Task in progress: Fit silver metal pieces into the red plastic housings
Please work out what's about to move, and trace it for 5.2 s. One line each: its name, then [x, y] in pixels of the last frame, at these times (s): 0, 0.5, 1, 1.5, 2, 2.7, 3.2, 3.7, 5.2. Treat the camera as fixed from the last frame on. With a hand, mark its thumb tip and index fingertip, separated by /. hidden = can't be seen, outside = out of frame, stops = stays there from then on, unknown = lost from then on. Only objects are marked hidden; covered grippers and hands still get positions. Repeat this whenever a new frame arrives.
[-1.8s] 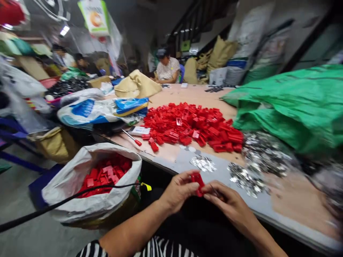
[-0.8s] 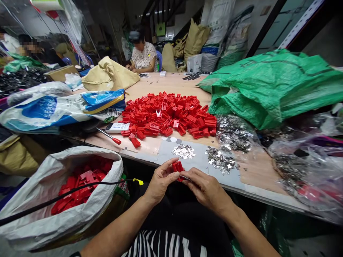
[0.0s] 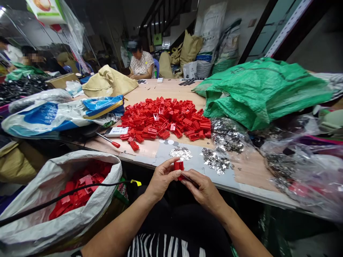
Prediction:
red plastic housing: [179, 168] [180, 169] [179, 169] [178, 158] [167, 153] [159, 166] [160, 168] [165, 169] [178, 171]
small yellow-handled screwdriver: [189, 180] [194, 181] [198, 179] [202, 176] [201, 173] [184, 191] [182, 192] [181, 194] [193, 175]
left hand: [182, 171]/[181, 158] [181, 170]/[180, 156] [179, 171]/[179, 156] [177, 161]/[185, 150] [171, 157]/[169, 145] [162, 167]/[157, 156] [162, 169]/[158, 159] [163, 171]/[162, 158] [179, 174]/[178, 163]
right hand: [183, 180]/[176, 175] [183, 178]/[182, 179] [187, 178]/[186, 175] [193, 174]/[192, 173] [193, 169]/[191, 169] [180, 192]/[179, 194] [180, 200]/[178, 198] [178, 196]/[176, 199] [183, 174]/[187, 176]

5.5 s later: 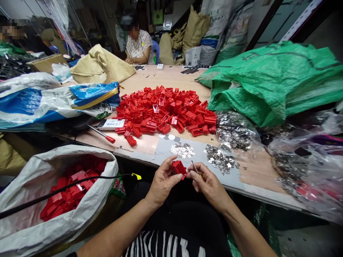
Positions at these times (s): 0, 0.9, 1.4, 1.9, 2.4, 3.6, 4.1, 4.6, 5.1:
red plastic housing: [180, 169] [173, 162] [173, 162] [173, 162] [175, 169] hidden hidden hidden hidden
red plastic housing: [131, 141] [131, 141] [131, 141] [131, 141] [131, 141] [131, 141] [133, 140] [163, 181] [176, 183]
small yellow-handled screwdriver: [197, 171] [185, 169] [184, 167] [182, 166] hidden hidden hidden [173, 189] [201, 175]
left hand: [182, 175]/[177, 156] [175, 167]/[179, 156] [175, 166]/[180, 157] [176, 167]/[178, 157] [172, 163]/[170, 167] unknown
right hand: [190, 170]/[188, 170] [185, 169]/[179, 166] [184, 168]/[179, 167] [183, 168]/[178, 166] [186, 176]/[178, 162] [104, 165]/[93, 154] [134, 149]/[130, 147] [168, 191]/[165, 193] [223, 166]/[221, 164]

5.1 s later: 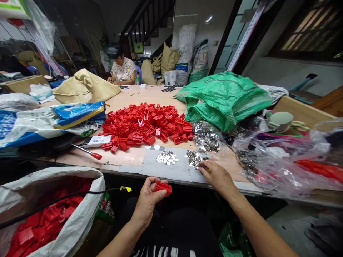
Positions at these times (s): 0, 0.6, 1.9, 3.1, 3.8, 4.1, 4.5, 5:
red plastic housing: [163, 188] [163, 191] [169, 181] [172, 191] [161, 179] [158, 177] [157, 174] [160, 174]
small yellow-handled screwdriver: [183, 177] [199, 165] [185, 179] [184, 185] [182, 172] [180, 166] [179, 161] [175, 174]
left hand: [167, 189]/[159, 182] [168, 192]/[160, 185] [174, 185]/[171, 173] [176, 195]/[176, 183] [165, 183]/[159, 175] [162, 180]/[155, 172] [159, 176]/[154, 167] [161, 173]/[159, 162]
right hand: [201, 167]/[199, 166] [193, 165]/[192, 165] [178, 179]/[177, 181] [175, 186]/[179, 185] [173, 173]/[173, 172] [174, 162]/[174, 163] [174, 162]/[174, 162] [168, 176]/[168, 179]

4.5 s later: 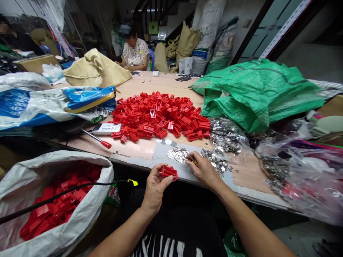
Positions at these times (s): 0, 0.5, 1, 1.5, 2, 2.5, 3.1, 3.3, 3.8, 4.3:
red plastic housing: [169, 172] [174, 174] [178, 176] [173, 169] [174, 169] [173, 169] [175, 181] [171, 183] [169, 186] [99, 172]
small yellow-handled screwdriver: [194, 161] [191, 176] [197, 177] [188, 173] [183, 176] hidden hidden hidden hidden hidden
small silver metal piece: hidden [184, 173] [186, 177] [179, 171] hidden hidden [182, 182] hidden hidden hidden
left hand: [173, 176]/[167, 165] [175, 173]/[173, 161] [180, 177]/[177, 164] [178, 175]/[179, 163] [178, 174]/[180, 163] [179, 174]/[179, 165] [170, 174]/[169, 177] [166, 174]/[171, 176] [165, 177]/[165, 180] [143, 174]/[153, 167]
right hand: [188, 161]/[188, 161] [182, 177]/[182, 180] [188, 177]/[184, 174] [186, 174]/[181, 171] [185, 175]/[179, 174] [184, 175]/[178, 173] [182, 186]/[174, 172] [180, 191]/[172, 176] [175, 187]/[170, 182] [106, 181]/[105, 170]

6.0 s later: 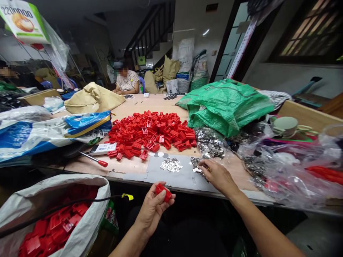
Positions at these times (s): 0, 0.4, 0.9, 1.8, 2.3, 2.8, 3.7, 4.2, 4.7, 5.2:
red plastic housing: [163, 192] [164, 196] [165, 197] [166, 195] [165, 192] [169, 203] [172, 208] [170, 205] [171, 206] [169, 196]
small yellow-handled screwdriver: hidden hidden hidden hidden [191, 178] [181, 193] [179, 196] [184, 191] [181, 190] [184, 188]
small silver metal piece: hidden hidden hidden [192, 178] [181, 180] [170, 192] [172, 196] hidden hidden hidden
left hand: [166, 190]/[164, 183] [164, 192]/[163, 182] [165, 196]/[165, 182] [165, 195]/[164, 185] [163, 192]/[164, 181] [166, 194]/[174, 193] [170, 198]/[176, 198] [169, 194]/[171, 191] [172, 195]/[174, 192] [177, 205]/[173, 188]

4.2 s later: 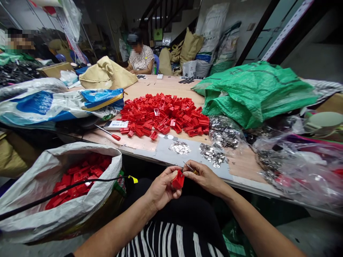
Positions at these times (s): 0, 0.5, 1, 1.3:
left hand: [178, 171]/[180, 169] [181, 172]/[183, 171] [185, 182]/[183, 167] [182, 181]/[182, 170]
right hand: [183, 172]/[186, 174] [181, 174]/[189, 174] [182, 170]/[188, 171] [183, 173]/[181, 169]

